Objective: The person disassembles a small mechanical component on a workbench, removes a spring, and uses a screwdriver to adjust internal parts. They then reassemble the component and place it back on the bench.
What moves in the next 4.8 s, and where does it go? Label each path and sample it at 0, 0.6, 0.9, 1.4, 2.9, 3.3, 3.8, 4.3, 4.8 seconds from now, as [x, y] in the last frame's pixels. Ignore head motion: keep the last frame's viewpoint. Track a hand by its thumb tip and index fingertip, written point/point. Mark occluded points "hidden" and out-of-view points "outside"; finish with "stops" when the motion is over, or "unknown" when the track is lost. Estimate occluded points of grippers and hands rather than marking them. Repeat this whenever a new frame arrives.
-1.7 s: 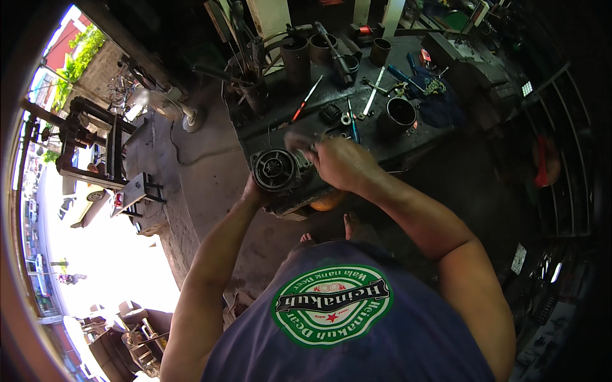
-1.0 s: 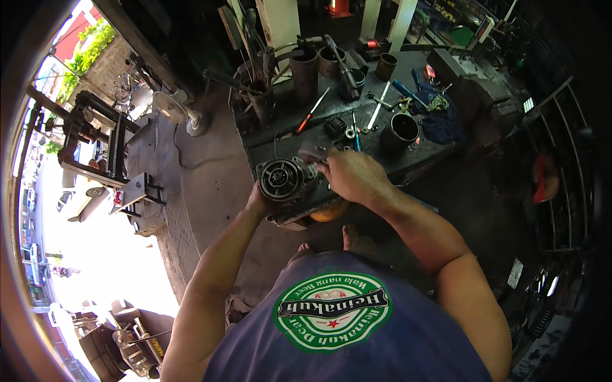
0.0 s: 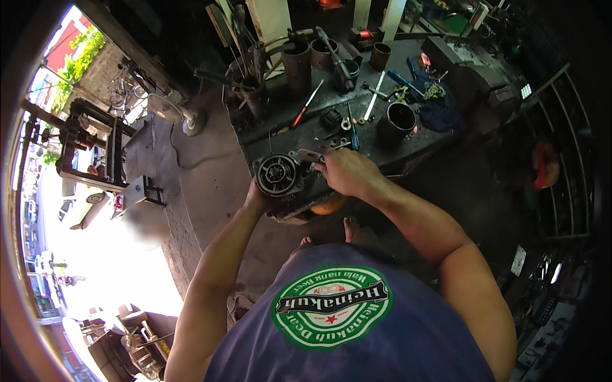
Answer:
hammer with dark handle: [315, 159] [334, 158] [419, 110] [420, 76] [424, 97] stops
small dark bolt: hidden hidden hidden hidden [301, 146] [297, 151] [301, 144] [296, 144] [270, 122]
left hand: [278, 178]/[286, 165] [288, 192]/[255, 164] [289, 186]/[253, 167] [291, 196]/[247, 176] [299, 199]/[252, 168] [298, 197]/[253, 166] [302, 190]/[256, 157] [301, 191]/[255, 162] [304, 197]/[258, 165]
right hand: [320, 166]/[331, 163] [332, 166]/[340, 161] [410, 115]/[415, 119] [414, 78]/[414, 71] [294, 149]/[290, 141] [296, 157]/[277, 144] [300, 147]/[295, 144] [298, 153]/[292, 147] [271, 131]/[265, 127]

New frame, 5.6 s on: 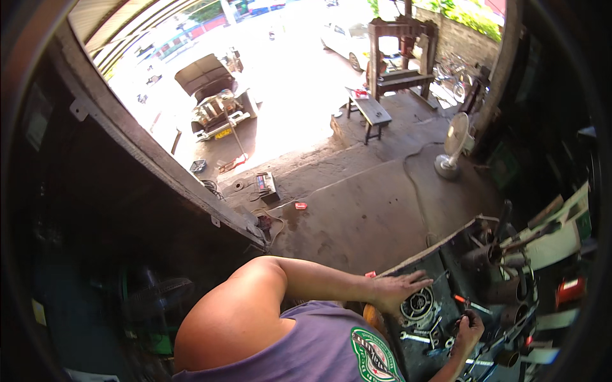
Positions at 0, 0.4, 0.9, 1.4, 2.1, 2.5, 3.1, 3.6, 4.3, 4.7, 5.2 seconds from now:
round metal starter motor assembly: [419, 307] [415, 308] [414, 310] [418, 311] [419, 312] [418, 311] [410, 304] [410, 302] [411, 296] [405, 292] [408, 299]
small dark bolt: [468, 318] [434, 347] [421, 335] [421, 333] hidden hidden hidden hidden hidden hidden hidden
left hand: [394, 322]/[432, 277] [391, 324]/[429, 284] [390, 326]/[429, 288] [394, 325]/[433, 289] [392, 328]/[433, 290] [394, 328]/[433, 290] [389, 318]/[427, 282] [386, 315]/[426, 279] [409, 301]/[421, 273] [404, 293]/[414, 268] [404, 297]/[422, 272]
right hand: [464, 316]/[465, 309] [433, 343]/[440, 337] [420, 333]/[426, 326] [414, 336]/[419, 330] [416, 333]/[422, 336] [416, 333]/[421, 337] [406, 330]/[413, 326] [403, 327]/[406, 328] outside outside unknown

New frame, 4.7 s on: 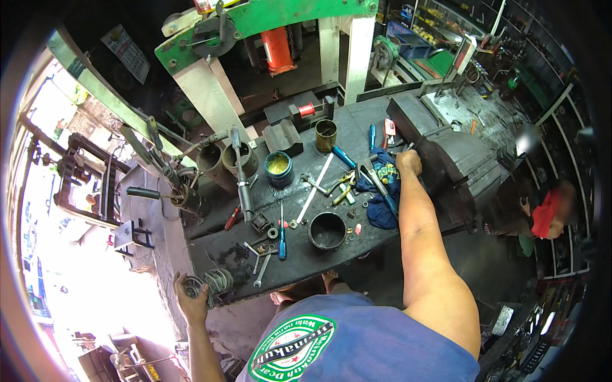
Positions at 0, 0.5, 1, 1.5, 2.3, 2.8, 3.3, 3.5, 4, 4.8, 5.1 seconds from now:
round metal starter motor assembly: [207, 285] [212, 283] [221, 273] [227, 263] [226, 263] [225, 261] [225, 262] [227, 263] [226, 266] stops
Y-shaped socket wrench: [406, 150] [393, 135] [200, 268] [203, 249] [200, 244] [201, 245] [203, 245] [200, 256] [197, 258] [199, 252] [208, 250]
left hand: [206, 287]/[184, 276] [208, 287]/[187, 270] [219, 277]/[209, 264] [222, 263]/[219, 255] stops
right hand: [398, 150]/[405, 156] [394, 134]/[387, 140] [208, 270]/[203, 262] [202, 257]/[214, 249] [205, 254]/[212, 244] [201, 248]/[209, 246] [202, 252]/[209, 247] [203, 257]/[197, 251] [204, 261]/[198, 258] [194, 253]/[192, 245] [210, 252]/[215, 247]

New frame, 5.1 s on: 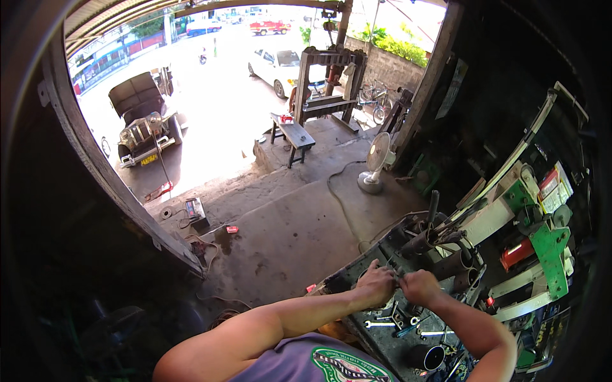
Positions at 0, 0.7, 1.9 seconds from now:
left hand: [392, 290]/[390, 286] [388, 292]/[389, 287] [380, 299]/[386, 279]
right hand: [404, 284]/[406, 285] [407, 278]/[406, 271] [403, 288]/[403, 288]

